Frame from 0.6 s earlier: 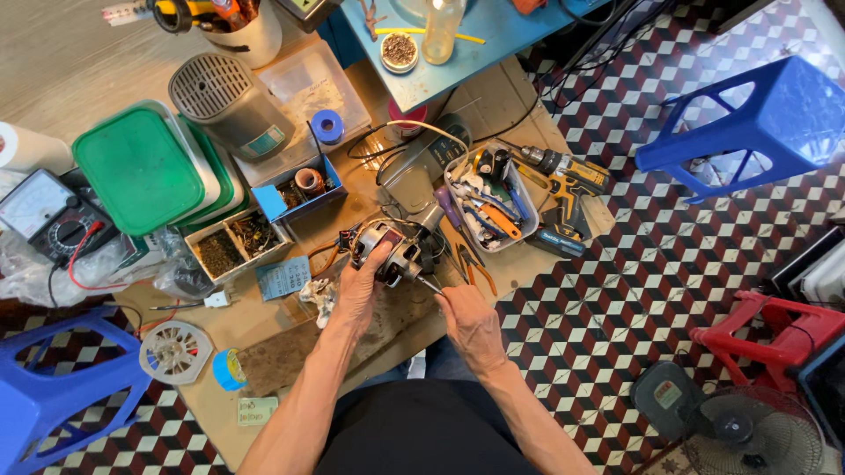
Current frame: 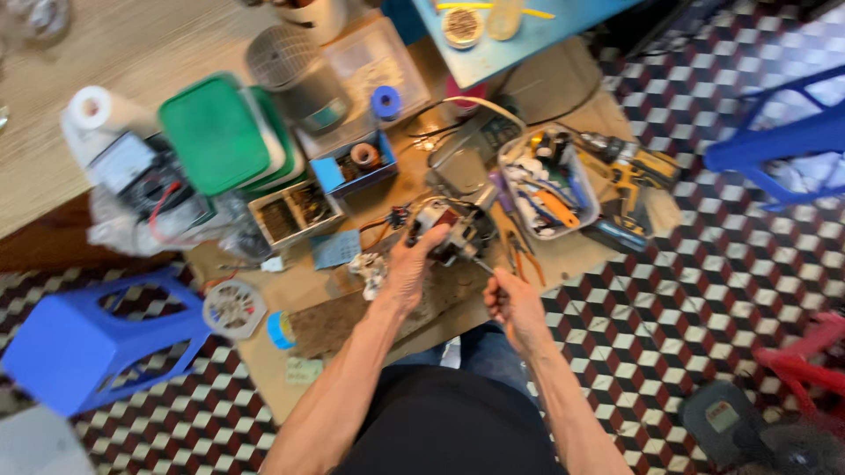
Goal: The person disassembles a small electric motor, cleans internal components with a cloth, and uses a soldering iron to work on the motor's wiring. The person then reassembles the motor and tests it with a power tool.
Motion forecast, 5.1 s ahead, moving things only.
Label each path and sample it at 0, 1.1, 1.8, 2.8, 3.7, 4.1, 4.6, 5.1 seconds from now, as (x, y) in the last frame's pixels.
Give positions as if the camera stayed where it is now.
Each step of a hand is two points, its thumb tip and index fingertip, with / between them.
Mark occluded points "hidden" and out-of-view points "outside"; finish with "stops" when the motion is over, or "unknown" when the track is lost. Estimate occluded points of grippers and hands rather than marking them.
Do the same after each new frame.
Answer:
small electric fan motor with metal shaft: (453, 234) (445, 239) (413, 256) (384, 290) (425, 263) (452, 242) (456, 238) (459, 237)
blue-handled pliers: (562, 205) (562, 205) (562, 205) (562, 205) (538, 213) (553, 274) (548, 267) (555, 266)
left hand: (442, 227)/(439, 211) (443, 242)/(440, 231) (403, 260)/(406, 258) (369, 294)/(376, 288) (415, 267)/(415, 262) (446, 246)/(449, 235) (452, 236)/(452, 226) (458, 238)/(457, 227)
right hand: (501, 265)/(491, 285) (512, 254)/(499, 270) (466, 275)/(480, 233) (598, 233)/(620, 221) (528, 234)/(540, 217) (538, 272)/(535, 270) (527, 265)/(531, 260) (530, 262)/(533, 258)

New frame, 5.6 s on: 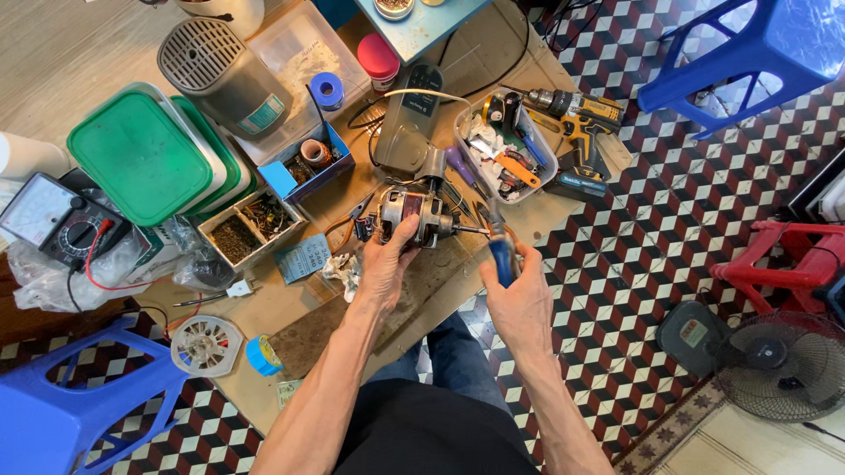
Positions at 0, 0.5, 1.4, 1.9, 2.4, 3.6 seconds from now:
small electric fan motor with metal shaft: (413, 218) (416, 215) (404, 205) (381, 209) (378, 218) (394, 199)
blue-handled pliers: (500, 245) (502, 252) (528, 219) (467, 151) stops
left hand: (411, 222)/(408, 209) (415, 219)/(411, 207) (406, 213)/(400, 201) (371, 212)/(379, 208) (359, 217)/(376, 215) (391, 205)/(386, 193)
right hand: (491, 263)/(520, 248) (489, 271)/(531, 248) (514, 240)/(553, 215) (448, 212)/(444, 202) (433, 215)/(436, 216) (459, 191)/(467, 219)

